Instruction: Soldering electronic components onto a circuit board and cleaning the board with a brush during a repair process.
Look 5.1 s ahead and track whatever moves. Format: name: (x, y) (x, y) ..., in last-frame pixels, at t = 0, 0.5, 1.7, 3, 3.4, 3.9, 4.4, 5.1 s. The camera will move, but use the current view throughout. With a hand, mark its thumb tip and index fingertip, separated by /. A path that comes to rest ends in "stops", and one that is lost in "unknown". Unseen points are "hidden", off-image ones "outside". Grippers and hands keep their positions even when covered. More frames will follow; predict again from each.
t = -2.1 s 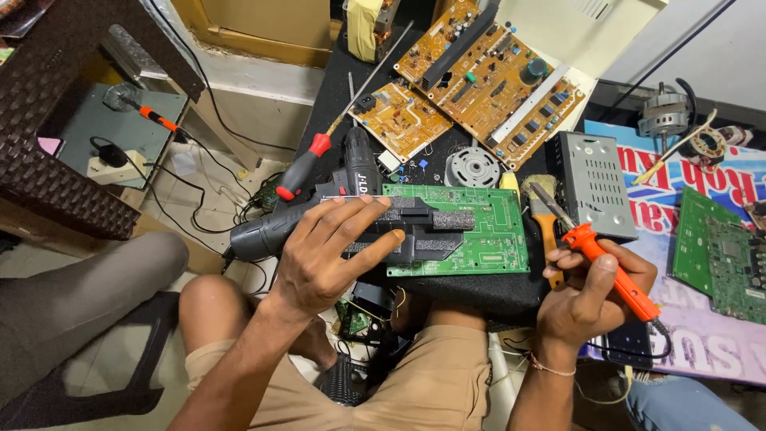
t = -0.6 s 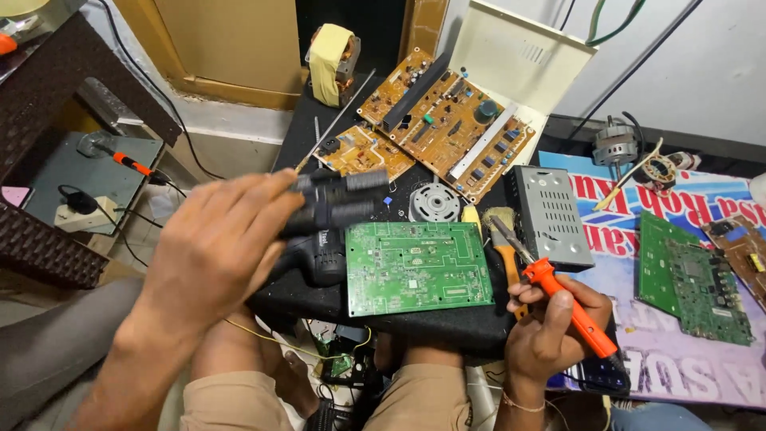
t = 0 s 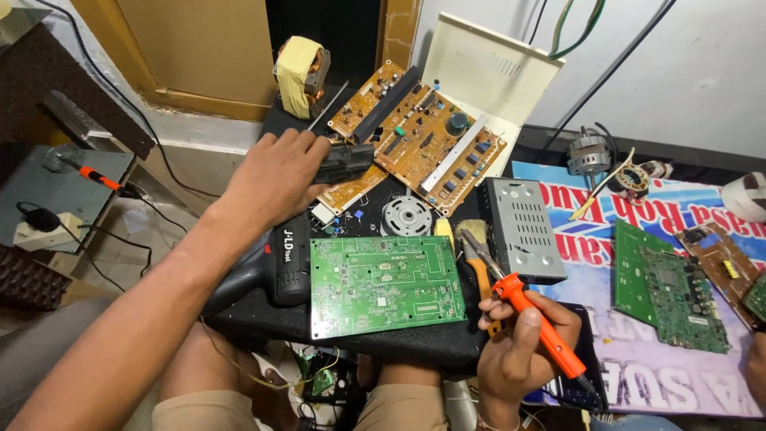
orange soldering iron: (522, 304) (521, 304) (517, 302) (506, 302) (496, 298) (497, 296) (505, 300) (516, 308)
black plastic part with yellow wire: (326, 163) (300, 161) (318, 166) stops
left hand: (327, 191)/(320, 152) (356, 217)/(371, 197) (382, 216)/(372, 217) (381, 257)/(364, 245) (380, 257)/(363, 242) (381, 259)/(365, 244) (338, 216)/(352, 216) (334, 203)/(350, 203)
right hand: (533, 309)/(533, 297) (531, 313)/(534, 299) (525, 308)/(527, 296) (519, 301)/(513, 297) (507, 294)/(503, 291) (510, 295)/(508, 293) (518, 301)/(517, 295) (531, 313)/(527, 301)

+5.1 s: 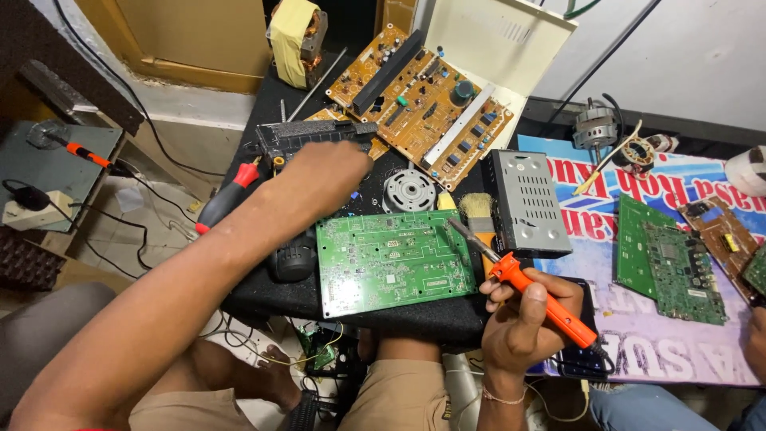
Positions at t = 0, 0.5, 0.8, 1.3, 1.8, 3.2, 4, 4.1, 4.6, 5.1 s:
orange soldering iron: (522, 281) (520, 282) (520, 283) (521, 283) (518, 283) (502, 275) stops
left hand: (333, 177)/(349, 178) (331, 193)/(340, 185) (328, 192)/(344, 184) (320, 185)/(321, 184) (336, 197)/(330, 188) (404, 233)/(408, 233) stops
right hand: (537, 286)/(533, 275) (539, 287)/(534, 276) (538, 288)/(533, 277) (539, 288)/(534, 278) (536, 288)/(532, 278) (518, 273)/(515, 271) (513, 268)/(512, 268) (512, 269)/(510, 267) (512, 269)/(510, 269) (511, 272)/(509, 273)

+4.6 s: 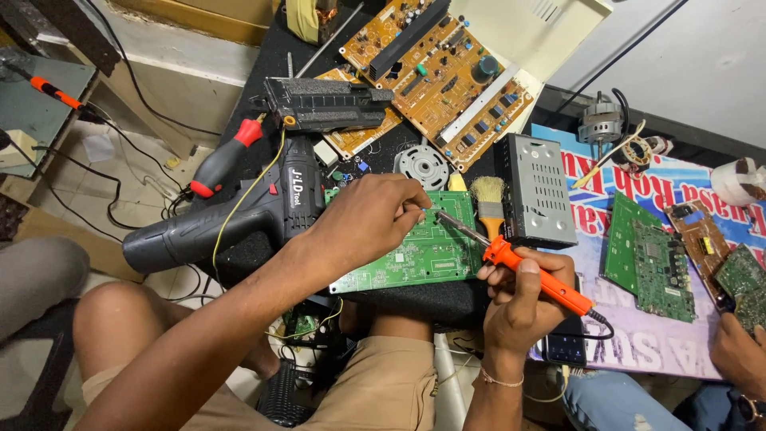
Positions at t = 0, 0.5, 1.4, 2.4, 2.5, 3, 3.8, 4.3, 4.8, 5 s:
short piece of solder wire: (429, 211) (429, 210) (430, 211) (433, 211) (434, 210) (433, 197) (340, 310) stops
left hand: (419, 211)/(423, 211) (420, 211)/(423, 210) (414, 210)/(421, 212) (415, 211)/(423, 211) (414, 212)/(422, 211) (420, 199)/(435, 186) (329, 300)/(339, 290) (329, 296)/(331, 281) stops

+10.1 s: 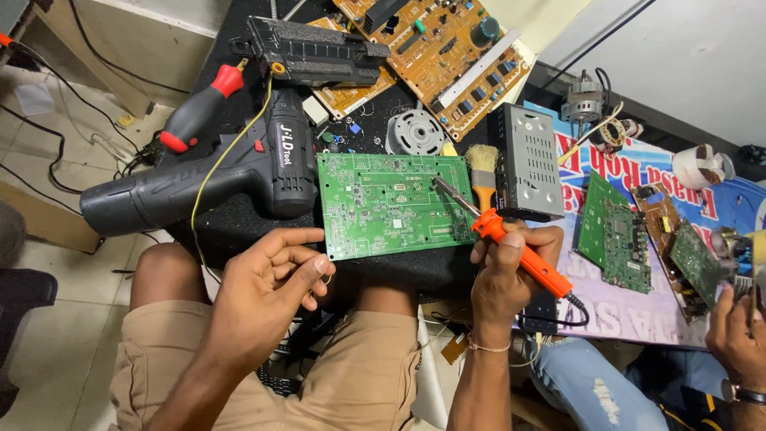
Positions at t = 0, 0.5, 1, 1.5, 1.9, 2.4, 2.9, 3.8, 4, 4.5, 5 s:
right hand: (514, 232)/(517, 239) (529, 223)/(524, 233) (528, 226)/(525, 240) (516, 227)/(520, 240) (536, 229)/(530, 243) (526, 225)/(525, 236) (524, 225)/(522, 241) (529, 230)/(526, 239) (527, 228)/(527, 241) (516, 230)/(517, 238) (531, 223)/(525, 235)

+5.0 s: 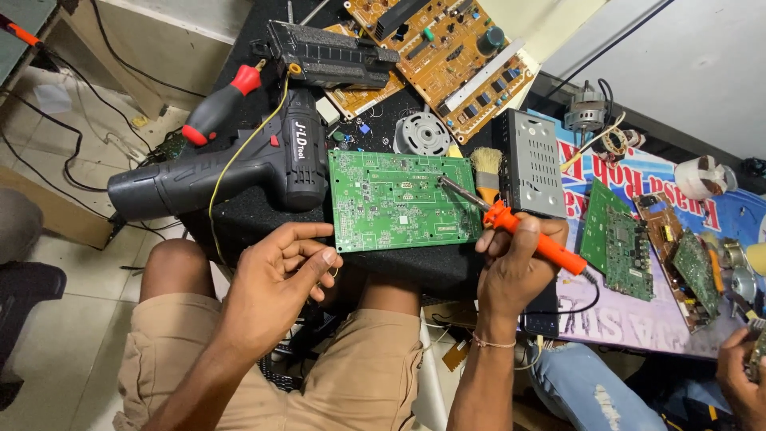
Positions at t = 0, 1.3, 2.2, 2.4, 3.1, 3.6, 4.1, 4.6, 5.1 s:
orange soldering iron: (512, 224) (527, 213) (520, 219) (519, 215) (531, 220) (549, 226) (544, 227) (528, 223) (521, 219)
short piece of solder wire: (334, 272) (333, 272) (337, 272) (336, 272) (340, 233) (446, 175) stops
left hand: (332, 256)/(335, 234) (329, 256)/(334, 235) (333, 259)/(336, 235) (333, 260)/(336, 235) (331, 236)/(332, 211) (442, 177)/(447, 171) (440, 171)/(447, 169) (435, 172)/(444, 170) (434, 169)/(443, 167)
right hand: (533, 219)/(527, 232) (553, 215)/(530, 209) (543, 212)/(528, 217) (541, 209)/(526, 215) (554, 218)/(536, 219) (574, 228)/(553, 224) (566, 228)/(551, 220) (549, 217)/(534, 216) (540, 214)/(528, 212)

